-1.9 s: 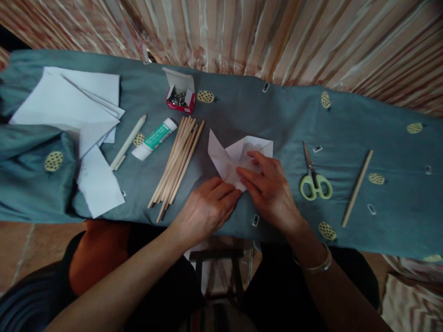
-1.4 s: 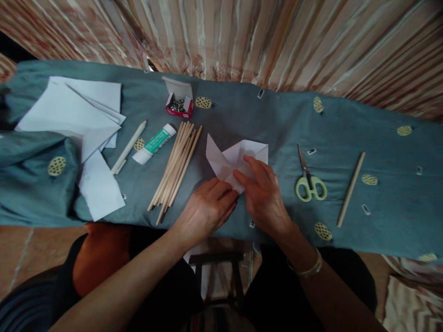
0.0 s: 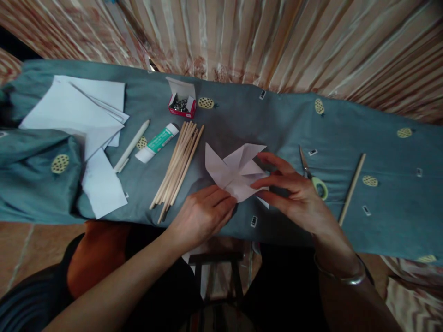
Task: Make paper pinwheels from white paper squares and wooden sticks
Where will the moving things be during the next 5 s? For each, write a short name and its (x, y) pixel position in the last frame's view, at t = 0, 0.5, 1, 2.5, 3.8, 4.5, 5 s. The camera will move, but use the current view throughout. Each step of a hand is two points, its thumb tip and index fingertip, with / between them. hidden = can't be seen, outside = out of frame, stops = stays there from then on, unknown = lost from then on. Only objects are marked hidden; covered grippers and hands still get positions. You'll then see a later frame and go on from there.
left hand: (234, 206)/(236, 205) (236, 212)/(245, 204) (235, 213)/(245, 203) (236, 210)/(243, 203) stops
right hand: (258, 191)/(252, 186) (248, 186)/(242, 186) (249, 186)/(241, 188) (247, 185)/(236, 182) (253, 187)/(235, 171) (256, 185)/(237, 169) (247, 187)/(230, 175)

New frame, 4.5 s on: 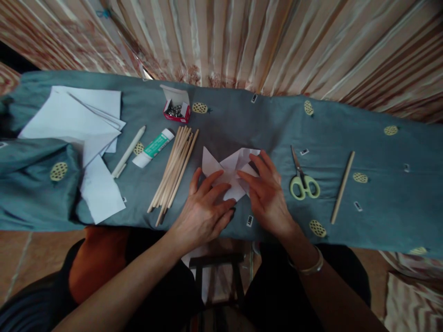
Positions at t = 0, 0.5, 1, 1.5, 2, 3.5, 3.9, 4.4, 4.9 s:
white paper pinwheel: (232, 174) (231, 174) (231, 174) (233, 174) (231, 173) (224, 176) (229, 171) (233, 169) (244, 174)
left hand: (232, 211)/(236, 205) (231, 211)/(236, 206) (232, 211)/(236, 206) (232, 211)/(236, 206) (230, 211)/(237, 207) (214, 170)/(223, 174) (235, 180)/(229, 169) (237, 174)/(229, 164) (248, 179)/(242, 170)
right hand: (251, 186)/(232, 171) (242, 188)/(225, 177) (244, 186)/(225, 175) (248, 178)/(256, 149) (247, 191)/(225, 180) (246, 194)/(228, 181) (246, 201)/(231, 180) (265, 187)/(264, 164) (253, 182)/(257, 162)

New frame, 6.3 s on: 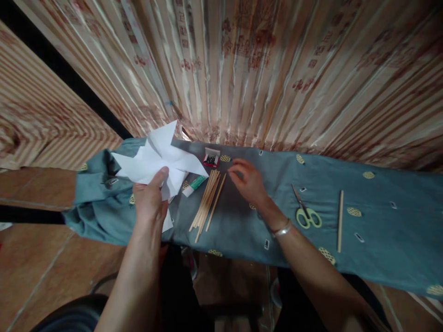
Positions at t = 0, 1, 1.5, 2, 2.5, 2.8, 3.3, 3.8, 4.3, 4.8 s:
white paper pinwheel: (163, 162) (169, 164) (172, 164) (178, 164) (228, 179) (241, 184) (246, 187) (245, 187) (247, 189) (252, 190)
small metal thumbtack: hidden hidden hidden (225, 155) (267, 204) (270, 205) (270, 207) (269, 208) (273, 210) (280, 204)
left hand: (171, 168)/(159, 160) (178, 169)/(168, 162) (182, 169)/(171, 161) (187, 170)/(177, 161) (231, 183)/(223, 177) (242, 188)/(236, 183) (247, 190)/(241, 185) (247, 191)/(241, 186) (249, 192)/(244, 186) (254, 194)/(247, 189)
right hand: (231, 173)/(226, 173) (212, 162)/(210, 163) (211, 161)/(209, 161) (227, 154)/(223, 156) (268, 206)/(266, 205) (272, 208)/(269, 207) (273, 209)/(269, 207) (274, 212)/(266, 211) (276, 210)/(271, 212) (283, 206)/(281, 208)

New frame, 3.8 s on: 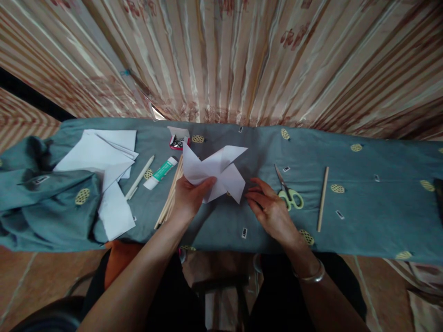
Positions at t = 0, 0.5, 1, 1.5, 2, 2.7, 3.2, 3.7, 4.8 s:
white paper pinwheel: (215, 174) (218, 176) (223, 177) (204, 178) (204, 170) (229, 191) (224, 195) (225, 196) (227, 197)
small metal thumbtack: (246, 195) (250, 196) (257, 190) hidden hidden (232, 205) stops
left hand: (216, 179)/(211, 173) (219, 180)/(215, 174) (224, 182)/(218, 176) (207, 185)/(198, 177) (211, 177)/(203, 169) (230, 197)/(227, 189) (229, 200)/(225, 192) stops
right hand: (251, 199)/(243, 198) (253, 197)/(248, 199) (259, 192)/(257, 194) (258, 209)/(253, 213) (257, 208)/(250, 209) (236, 207)/(233, 209) stops

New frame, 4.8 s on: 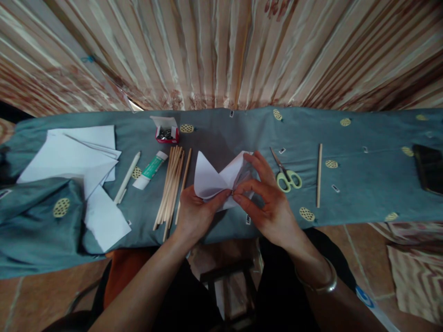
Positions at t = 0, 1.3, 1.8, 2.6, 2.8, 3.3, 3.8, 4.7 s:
white paper pinwheel: (227, 186) (229, 187) (229, 185) (234, 188) stops
left hand: (231, 190)/(225, 184) (234, 193)/(228, 186) (232, 192)/(228, 183) (237, 195)/(232, 187) (236, 194)/(231, 187) (236, 193)/(229, 187) (235, 194)/(229, 192) (238, 193)/(231, 187)
right hand: (237, 196)/(235, 199) (237, 195)/(237, 196) (236, 192)/(257, 157) (236, 195)/(237, 189) stops

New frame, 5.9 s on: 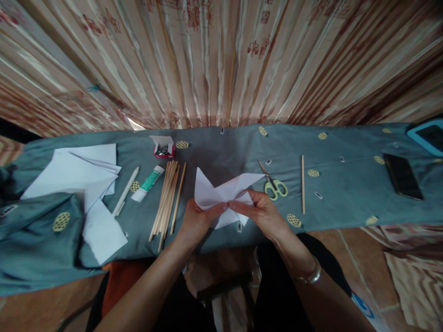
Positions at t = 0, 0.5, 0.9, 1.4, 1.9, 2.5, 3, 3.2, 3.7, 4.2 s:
white paper pinwheel: (227, 199) (226, 201) (217, 201) (202, 200) (207, 205) (227, 204) (224, 195) (222, 191) (221, 195) (219, 198)
small metal thumbtack: (228, 203) (227, 206) (219, 205) (204, 204) (210, 210) (230, 210) (228, 201) (225, 197) (224, 200) (221, 203)
left hand: (230, 204)/(226, 199) (229, 206)/(225, 200) (219, 206)/(215, 199) (203, 205)/(197, 195) (209, 210)/(204, 196) (231, 211)/(224, 199) (233, 203)/(222, 189) (230, 198)/(218, 184) (227, 201)/(222, 191) (224, 205)/(218, 194)
right hand: (229, 204)/(229, 201) (228, 207)/(226, 201) (240, 193)/(235, 197) (233, 188)/(229, 190) (216, 217)/(213, 206) (231, 214)/(228, 203) (230, 204)/(227, 195) (228, 200)/(226, 192) (225, 204)/(224, 195) (221, 206)/(222, 199)

